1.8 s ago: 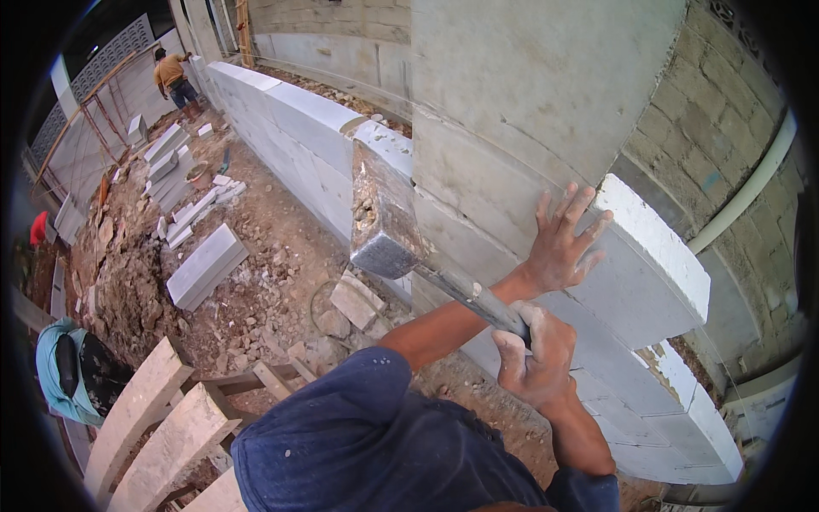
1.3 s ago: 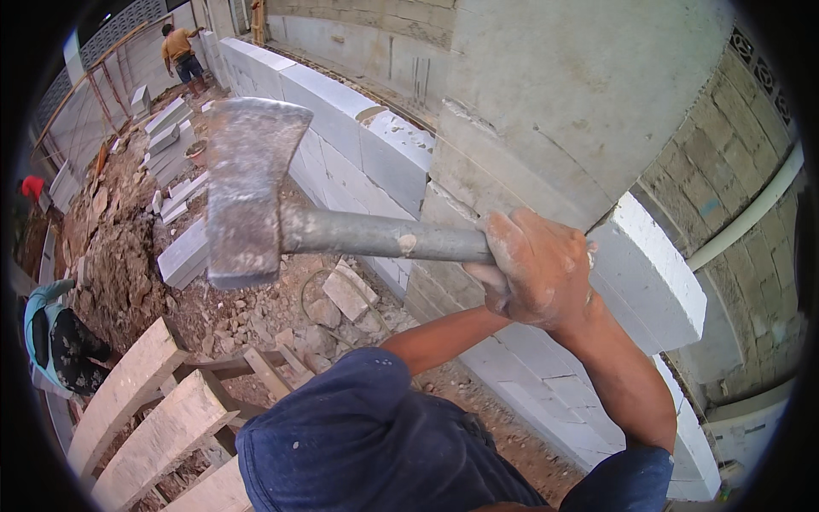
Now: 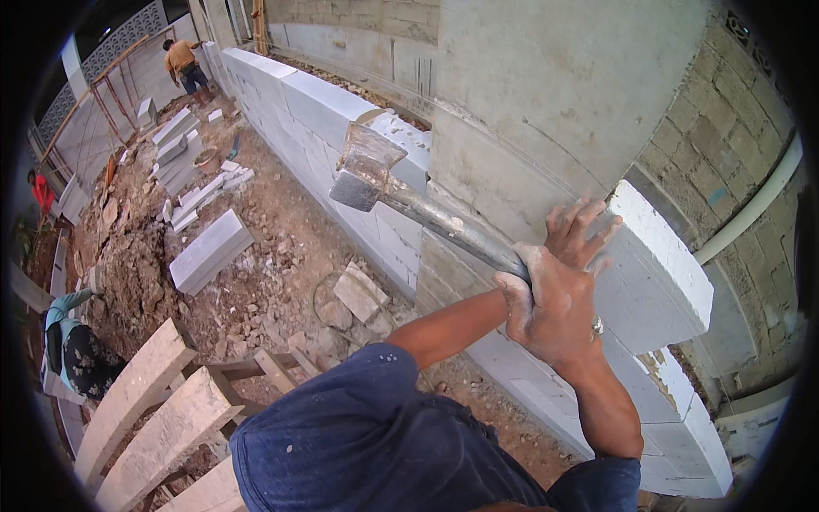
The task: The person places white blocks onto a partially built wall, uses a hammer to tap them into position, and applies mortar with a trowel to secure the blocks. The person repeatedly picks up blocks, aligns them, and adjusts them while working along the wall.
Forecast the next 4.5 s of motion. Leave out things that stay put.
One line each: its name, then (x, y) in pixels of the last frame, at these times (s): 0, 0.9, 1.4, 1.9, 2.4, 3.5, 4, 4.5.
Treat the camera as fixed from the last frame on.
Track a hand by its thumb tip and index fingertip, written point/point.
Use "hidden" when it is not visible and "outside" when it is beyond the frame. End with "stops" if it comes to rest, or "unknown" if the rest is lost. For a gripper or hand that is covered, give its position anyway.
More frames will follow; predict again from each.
metal-handled hatchet hammer: (429, 215) (512, 175) (417, 200) (422, 284) (482, 277) (465, 202) (415, 231) (564, 189)
left hand: (604, 264)/(618, 221) (570, 282)/(581, 246) (575, 280)/(582, 247) (603, 298)/(617, 253) (608, 280)/(624, 237) (575, 293)/(584, 265) (573, 287)/(580, 259) (584, 286)/(589, 260)
right hand: (495, 278)/(517, 254) (542, 223)/(569, 219) (490, 241)/(521, 231) (488, 329)/(511, 319) (523, 327)/(543, 322) (534, 249)/(561, 246) (502, 259)/(541, 245) (551, 231)/(584, 240)

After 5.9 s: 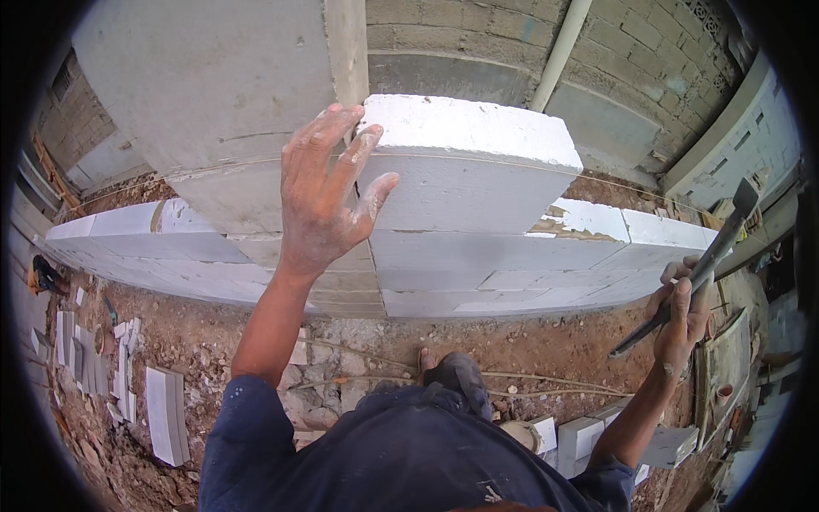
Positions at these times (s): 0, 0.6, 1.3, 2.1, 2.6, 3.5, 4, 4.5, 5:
metal-handled hatchet hammer: (706, 262) (520, 68) (529, 125) (503, 61) (572, 91) (546, 136) (621, 123) (607, 258) (588, 240)
left hand: (389, 182)/(379, 138) (562, 223)/(578, 184) (528, 182)/(530, 155) (513, 191)/(522, 151) (472, 192)/(493, 135) (465, 196)/(490, 139) (475, 199)/(480, 134) (472, 191)/(478, 133) (475, 190)/(485, 130)
right hand: (692, 273)/(680, 265) (557, 77)/(553, 73) (467, 136)/(457, 135) (535, 79)/(523, 72) (592, 97)/(585, 106) (570, 138)/(562, 142) (655, 160)/(636, 160) (615, 283)/(595, 283) (591, 249)/(571, 254)

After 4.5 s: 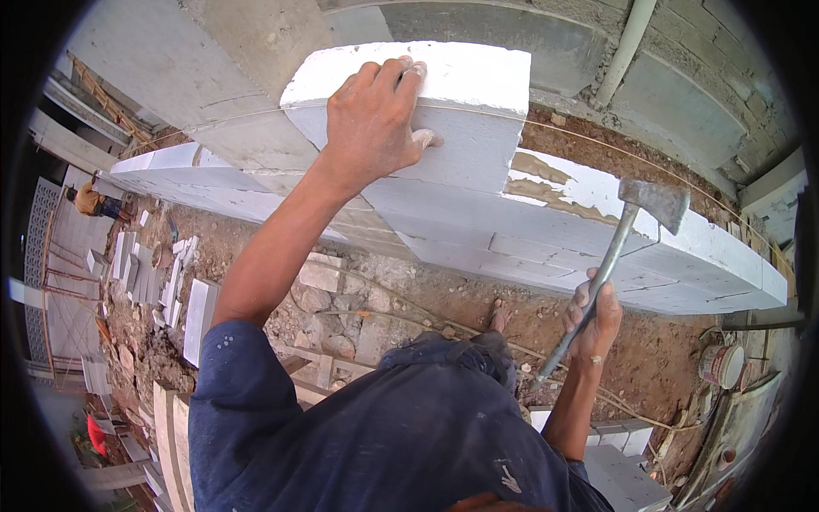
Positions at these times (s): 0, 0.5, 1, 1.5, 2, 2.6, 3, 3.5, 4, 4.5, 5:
metal-handled hatchet hammer: (616, 250) (590, 219) (566, 268) (515, 10) (402, 43) (466, 34) (466, 34) hidden hidden hidden hidden
left hand: (427, 137)/(419, 73) (428, 135)/(423, 70) (422, 135)/(416, 68) (455, 279)/(442, 257) (418, 365)/(413, 367) (412, 379)/(408, 378) (462, 422)/(459, 423) (528, 408)/(518, 413) (644, 416)/(644, 416) (664, 453)/(659, 464) (652, 453)/(651, 457)
right hand: (613, 284)/(592, 276) (590, 232)/(563, 231) (543, 288)/(541, 302) (545, 56)/(550, 24) (425, 50)/(430, 29) (476, 301)/(479, 286) (534, 299)/(534, 299) (483, 300)/(484, 299) (516, 364)/(515, 366) (598, 493)/(592, 507) (597, 454)/(585, 468)

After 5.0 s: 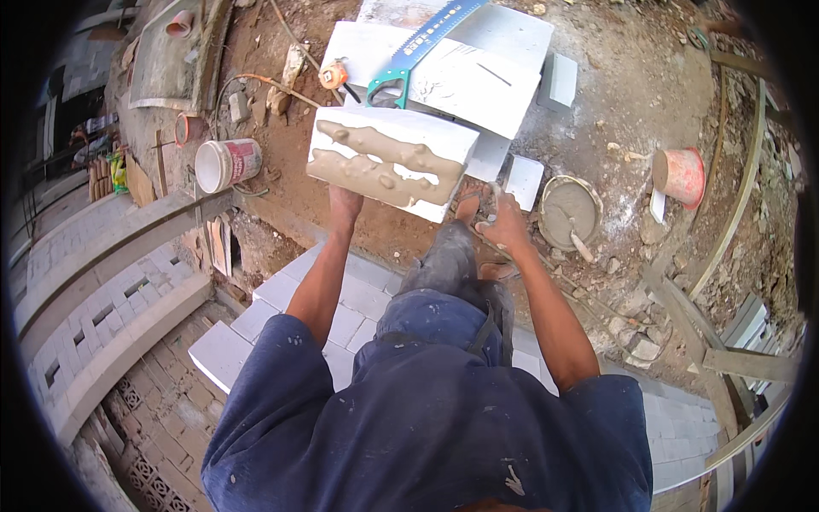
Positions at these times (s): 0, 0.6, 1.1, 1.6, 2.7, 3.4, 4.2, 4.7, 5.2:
mortar trowel: (573, 233) (568, 232) (556, 227) (574, 236) (493, 111) (502, 187) (561, 252) stops
large white block with mortared end: (390, 156) (431, 150) (431, 150) (431, 150) (431, 150) (423, 128) (393, 132) (378, 146) (474, 195)
left hand: (358, 178)/(356, 165) (355, 296)/(360, 277) (374, 302)/(372, 294) (376, 294)/(379, 287) (409, 242)/(409, 234) (390, 160)/(374, 111) (363, 156)/(353, 123) (355, 168)/(352, 154) (395, 179)/(388, 161)
right hand: (481, 226)/(494, 186) (573, 256)/(587, 246) (554, 258)/(566, 247) (567, 259)/(568, 260) (507, 222)/(530, 183) (500, 249)/(501, 232) (553, 278)/(563, 272) (462, 199)/(498, 154) (511, 221)/(546, 180)

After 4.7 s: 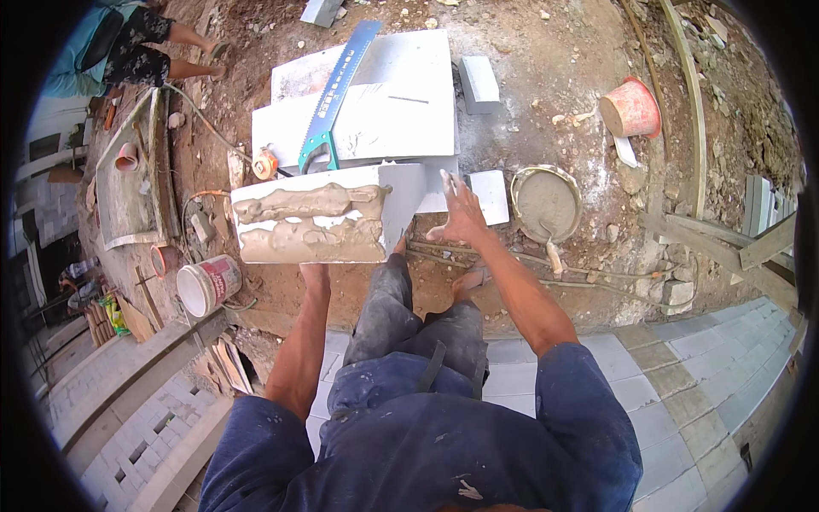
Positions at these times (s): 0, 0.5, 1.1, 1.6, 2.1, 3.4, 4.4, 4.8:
mortar trowel: (550, 243) (550, 243) (550, 243) (550, 243) (550, 243) (550, 243) (553, 232) (544, 228)
large white block with mortared end: (326, 214) (442, 225) (334, 226) (538, 392) (495, 333) (380, 213) (442, 214) (442, 214)
left hand: (315, 244)/(309, 232) (359, 242)/(347, 227) (347, 207)/(368, 203) (497, 285)/(518, 275) (403, 226)/(423, 231) (289, 228)/(302, 226) (437, 287)/(431, 271) (438, 287)/(432, 271)
right hand: (432, 235)/(447, 175) (488, 235)/(504, 176) (407, 292)/(445, 252) (466, 390)/(574, 395) (448, 388)/(521, 373) (411, 225)/(431, 177) (547, 255)/(552, 253) (537, 242)/(537, 243)

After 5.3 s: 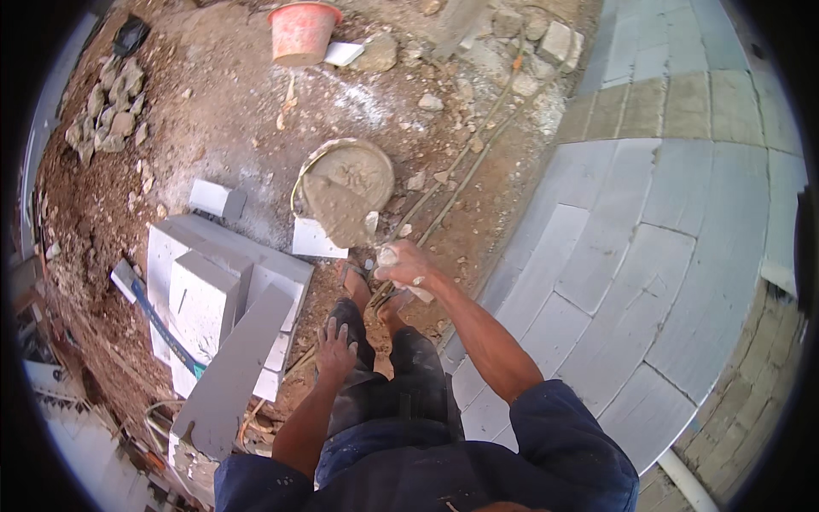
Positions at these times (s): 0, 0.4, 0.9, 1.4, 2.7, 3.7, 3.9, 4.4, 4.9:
mortar trowel: (362, 230) (676, 414) (718, 395) (672, 447) (360, 185) (685, 478) (656, 489) outside (637, 423)
left hand: (354, 346)/(343, 328) (354, 284)/(348, 267) (358, 285)/(356, 274) (357, 226)/(358, 215) (363, 383)/(329, 365) (365, 262)/(361, 244) (387, 243)/(388, 225) (358, 222)/(356, 208) (369, 223)/(367, 213)
right hand: (379, 276)/(386, 270) (640, 459)/(631, 430) (695, 409)/(688, 413) (641, 450)/(642, 447) (371, 207)/(375, 205) outside/(638, 492) (610, 510)/(615, 505) (542, 503)/(552, 507) (603, 419)/(614, 421)

